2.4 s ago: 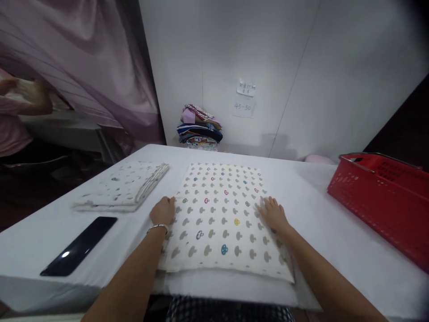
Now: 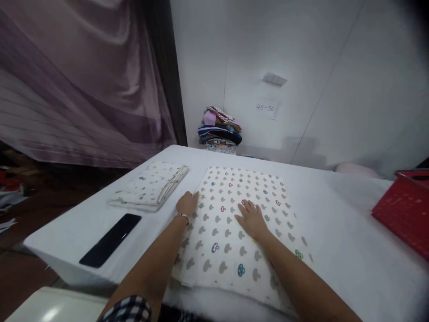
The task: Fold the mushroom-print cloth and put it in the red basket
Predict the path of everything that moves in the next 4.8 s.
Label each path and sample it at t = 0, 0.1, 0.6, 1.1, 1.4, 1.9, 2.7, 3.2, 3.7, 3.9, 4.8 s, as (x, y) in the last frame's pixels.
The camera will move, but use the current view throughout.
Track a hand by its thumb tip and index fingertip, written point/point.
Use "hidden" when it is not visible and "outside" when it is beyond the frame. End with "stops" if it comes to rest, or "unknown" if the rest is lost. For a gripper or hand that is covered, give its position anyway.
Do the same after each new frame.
left hand: (197, 193)/(192, 198) (197, 193)/(192, 198) (197, 187)/(193, 196) (200, 186)/(196, 189) (202, 182)/(197, 187) (203, 179)/(199, 182) (206, 173)/(202, 175) (207, 173)/(203, 175) (218, 179)/(214, 174) stops

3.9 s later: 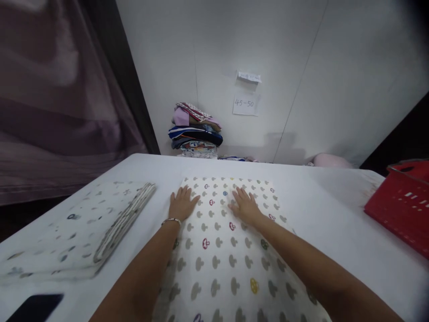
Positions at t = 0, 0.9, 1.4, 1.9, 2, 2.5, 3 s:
left hand: (197, 198)/(191, 189) (197, 198)/(191, 190) (197, 198)/(191, 190) (197, 197)/(191, 189) (197, 197)/(191, 189) (197, 196)/(192, 188) (188, 245)/(186, 226)
right hand: (229, 205)/(233, 193) (206, 190)/(211, 182) (200, 191)/(203, 184) (246, 191)/(248, 184) (248, 190)/(252, 183) (257, 206)/(260, 196) (277, 263)/(277, 240)

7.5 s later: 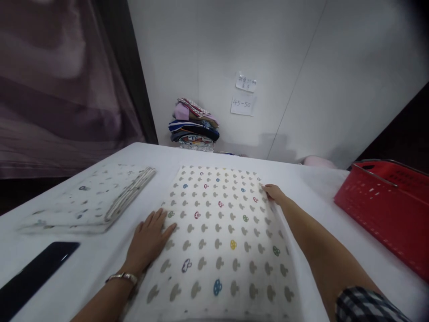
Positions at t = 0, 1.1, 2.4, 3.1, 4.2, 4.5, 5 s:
white mushroom-print cloth: (221, 218) (222, 221) (222, 227) (222, 227) (220, 229) (220, 225) (219, 217)
left hand: (172, 225)/(166, 212) (174, 226)/(168, 213) (137, 262)/(132, 251) (131, 271)/(123, 262) (187, 296)/(191, 280) (207, 244)/(205, 226) (199, 235)/(198, 216)

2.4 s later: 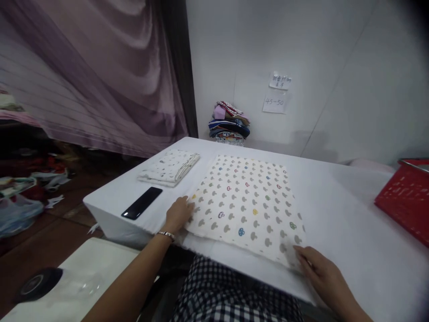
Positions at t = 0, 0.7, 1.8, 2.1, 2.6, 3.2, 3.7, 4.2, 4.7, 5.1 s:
left hand: (192, 203)/(188, 199) (189, 207)/(183, 203) (222, 224)/(223, 219) (235, 204)/(234, 194) (229, 199)/(229, 188) stops
right hand: (299, 258)/(292, 251) (275, 263)/(268, 243) (257, 248)/(250, 232) (253, 214)/(251, 200) (254, 170)/(259, 166) (248, 164)/(253, 160) (237, 163)/(242, 159) (229, 163)/(233, 159) (221, 161)/(226, 158) (213, 161)/(217, 158)

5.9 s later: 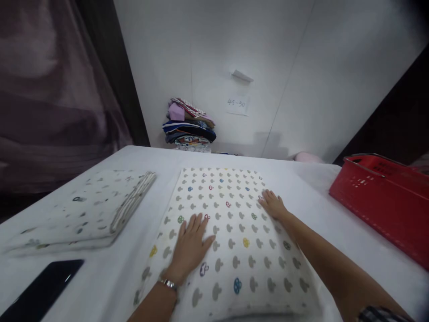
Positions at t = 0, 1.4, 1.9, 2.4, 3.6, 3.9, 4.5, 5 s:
white mushroom-print cloth: (227, 217) (235, 233) (235, 235) (236, 237) (235, 236) (235, 233) stops
left hand: (212, 236)/(207, 218) (143, 295)/(133, 285) (145, 289)/(136, 285) outside outside outside outside/(176, 307) outside/(173, 318)
right hand: (259, 200)/(261, 193) (313, 321)/(299, 299) outside/(285, 308) outside/(240, 315) outside/(239, 320) outside/(242, 321) (275, 304)/(254, 298) (317, 299)/(298, 286)

